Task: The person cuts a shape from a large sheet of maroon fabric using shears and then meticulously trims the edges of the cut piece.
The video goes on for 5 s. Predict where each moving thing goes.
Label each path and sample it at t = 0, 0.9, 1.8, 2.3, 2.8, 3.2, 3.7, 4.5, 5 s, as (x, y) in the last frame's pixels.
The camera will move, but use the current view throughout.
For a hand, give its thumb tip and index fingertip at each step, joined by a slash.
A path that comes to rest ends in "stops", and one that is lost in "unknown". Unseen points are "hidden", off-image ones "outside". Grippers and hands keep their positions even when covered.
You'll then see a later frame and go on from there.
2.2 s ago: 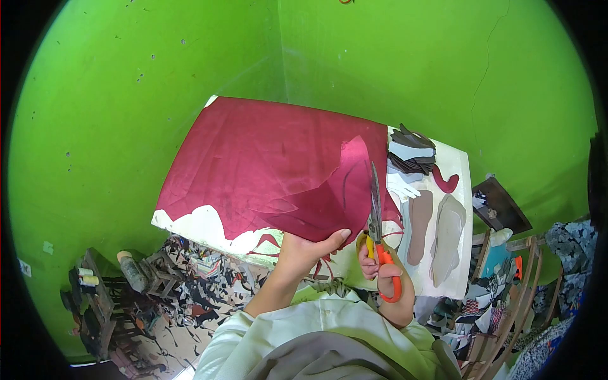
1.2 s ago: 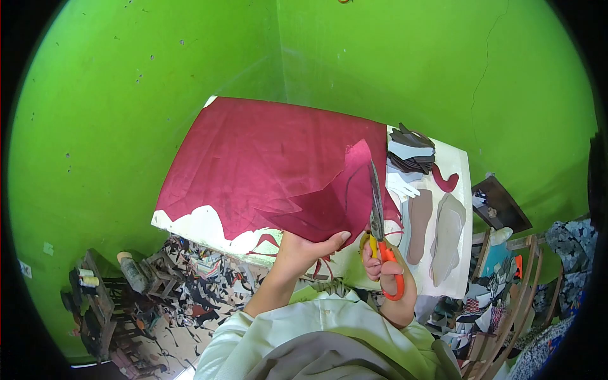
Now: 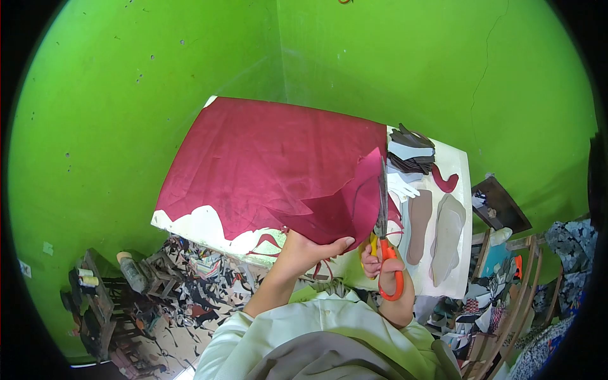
orange and yellow handled shears: (382, 230) (386, 229) (386, 223) (386, 222) (386, 219) (361, 227) (357, 234) (353, 235) (349, 239)
maroon fabric piece with traced outline: (343, 208) (346, 212) (345, 216) (345, 217) (344, 205) (337, 206) (328, 217) (328, 229) (315, 226)
left hand: (350, 237)/(339, 223) (349, 242)/(339, 222) (343, 248)/(334, 218) (341, 250)/(335, 219) (329, 217)/(305, 182) (337, 200)/(333, 196) (325, 191)/(324, 198) (330, 205)/(325, 211) (312, 198)/(310, 206)
right hand: (376, 254)/(362, 253) (381, 247)/(372, 251) (383, 240)/(368, 243) (380, 246)/(370, 243) (383, 239)/(369, 240) (366, 245)/(354, 233) (368, 250)/(353, 245) (365, 254)/(349, 253) (363, 250)/(346, 252)

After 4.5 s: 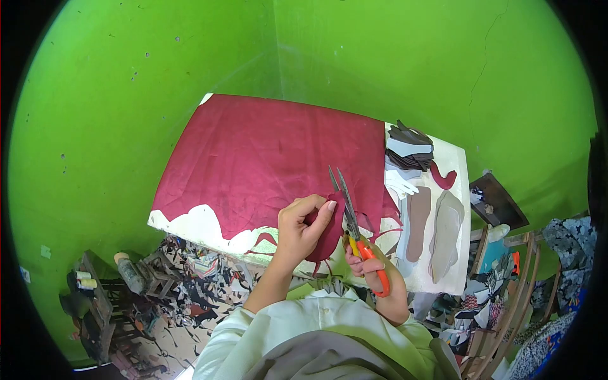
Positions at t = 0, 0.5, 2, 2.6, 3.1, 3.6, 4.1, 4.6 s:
orange and yellow handled shears: (354, 234) (350, 238) (351, 239) (358, 235) (383, 218) (381, 218) (423, 222) (410, 213)
maroon fabric piece with traced outline: (330, 229) (317, 226) (318, 226) (333, 234) (324, 230) (347, 238) (367, 200) (336, 191)
left hand: (332, 205)/(327, 211) (313, 198)/(311, 206) (313, 196)/(313, 203) (335, 211)/(331, 215) (325, 204)/(320, 210) (349, 224)/(347, 213) (355, 224)/(351, 224) (343, 215)/(343, 210)
right hand: (367, 254)/(350, 252) (364, 248)/(347, 251) (369, 250)/(352, 252) (372, 249)/(355, 247) (369, 240)/(368, 237) (353, 238)/(360, 225) (387, 222)/(397, 213) (373, 223)/(386, 221)

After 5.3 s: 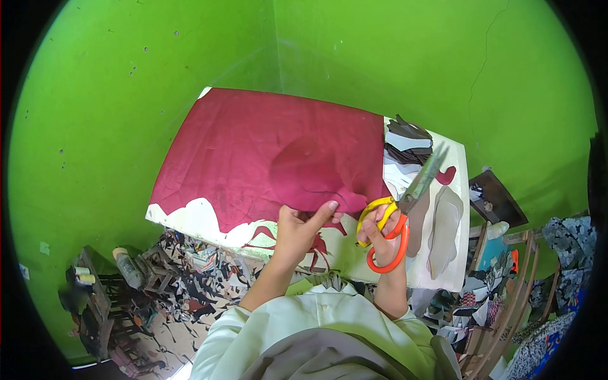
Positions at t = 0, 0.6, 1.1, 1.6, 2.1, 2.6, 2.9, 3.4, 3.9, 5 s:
orange and yellow handled shears: (403, 207) (352, 244) (354, 240) (353, 242) (353, 244) (353, 243) (354, 243) (359, 248) stops
maroon fabric piece with traced outline: (311, 179) (256, 175) (273, 178) (270, 180) (268, 182) (272, 183) (272, 183) (281, 187) (281, 185) (307, 175)
left hand: (334, 203)/(333, 198) (286, 190)/(284, 183) (307, 201)/(305, 191) (307, 205)/(304, 192) (304, 206)/(303, 194) (309, 208)/(307, 199) (310, 207)/(308, 200) (316, 211)/(316, 206) (316, 211)/(315, 208) (309, 205)/(293, 186)
right hand: (366, 224)/(377, 220) (356, 239)/(344, 251) (359, 237)/(341, 244) (355, 248)/(342, 252) (355, 248)/(340, 253) (361, 244)/(344, 251) (366, 246)/(348, 252) (368, 254)/(350, 260) (363, 259)/(357, 263) (368, 244)/(363, 264)

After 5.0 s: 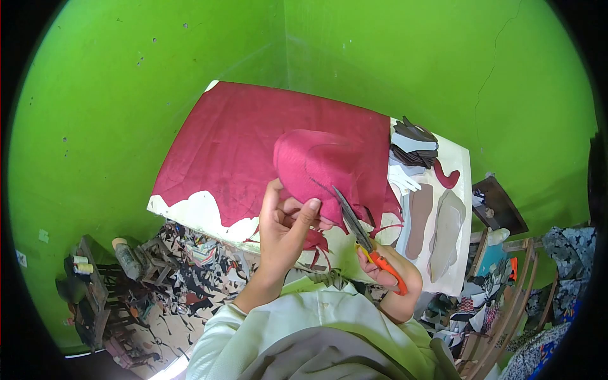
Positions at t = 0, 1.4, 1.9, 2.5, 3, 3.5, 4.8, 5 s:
orange and yellow handled shears: (366, 243) (363, 242) (363, 243) (359, 247) (360, 245) (358, 244) (357, 242) (353, 244)
maroon fabric piece with traced outline: (316, 171) (322, 174) (327, 177) (339, 183) (335, 181) (335, 179) (336, 178) (318, 168)
left hand: (317, 201)/(302, 181) (317, 207)/(295, 166) (320, 212)/(301, 168) (315, 208)/(301, 172) (319, 210)/(299, 172) (315, 207)/(296, 169) (316, 203)/(299, 166) (302, 198)/(282, 164)
right hand: (372, 244)/(366, 263) (369, 243)/(364, 264) (368, 246)/(358, 262) (363, 251)/(348, 256) (363, 250)/(352, 257) (362, 250)/(353, 258) (375, 249)/(358, 255) (358, 245)/(350, 257)

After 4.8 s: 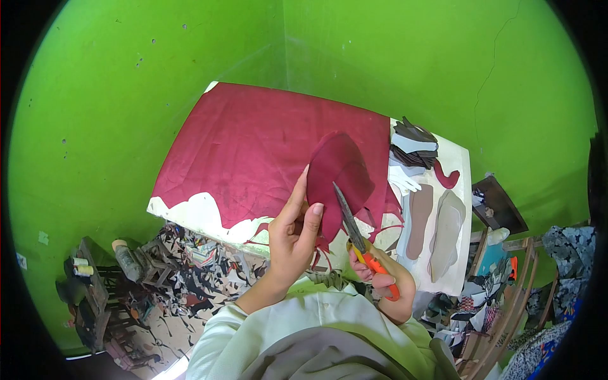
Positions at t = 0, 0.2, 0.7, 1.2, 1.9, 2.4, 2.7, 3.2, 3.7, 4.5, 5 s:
maroon fabric piece with traced outline: (338, 180) (320, 170) (340, 181) (340, 183) (324, 181) (338, 188) (338, 188) (344, 191) (338, 189) (338, 190) (331, 197)
left hand: (318, 205)/(301, 168) (304, 200)/(284, 166) (322, 209)/(310, 176) (321, 209)/(309, 176) (315, 197)/(316, 197) (328, 203)/(330, 196) (326, 203)/(329, 194) (330, 205)/(334, 203) (325, 199)/(330, 191) (329, 203)/(332, 189) (312, 197)/(310, 195)
right hand: (377, 250)/(359, 257) (360, 247)/(352, 258) (380, 252)/(356, 251) (368, 254)/(354, 257) (365, 254)/(347, 261) (381, 252)/(357, 249) (373, 255)/(353, 257) (365, 253)/(356, 258) (366, 258)/(352, 259) (368, 262)/(352, 255) (365, 258)/(353, 264)

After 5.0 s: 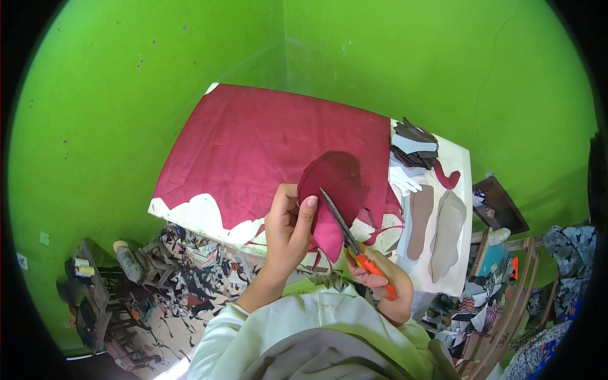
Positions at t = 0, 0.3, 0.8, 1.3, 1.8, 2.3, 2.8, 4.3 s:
maroon fabric piece with traced outline: (331, 198) (334, 201) (337, 202) (339, 199) (341, 199) (342, 198) (342, 198) (345, 202)
left hand: (312, 198)/(309, 196) (317, 202)/(316, 201) (319, 204)/(319, 201) (329, 206)/(328, 204) (326, 203)/(327, 198) (324, 208)/(316, 180) (325, 209)/(317, 180) (324, 209)/(314, 174)
right hand: (365, 258)/(353, 264) (366, 255)/(352, 262) (373, 262)/(353, 262) (372, 255)/(360, 266) (365, 254)/(354, 258) (367, 257)/(350, 261) (366, 262)/(353, 264) (373, 271)/(361, 265)

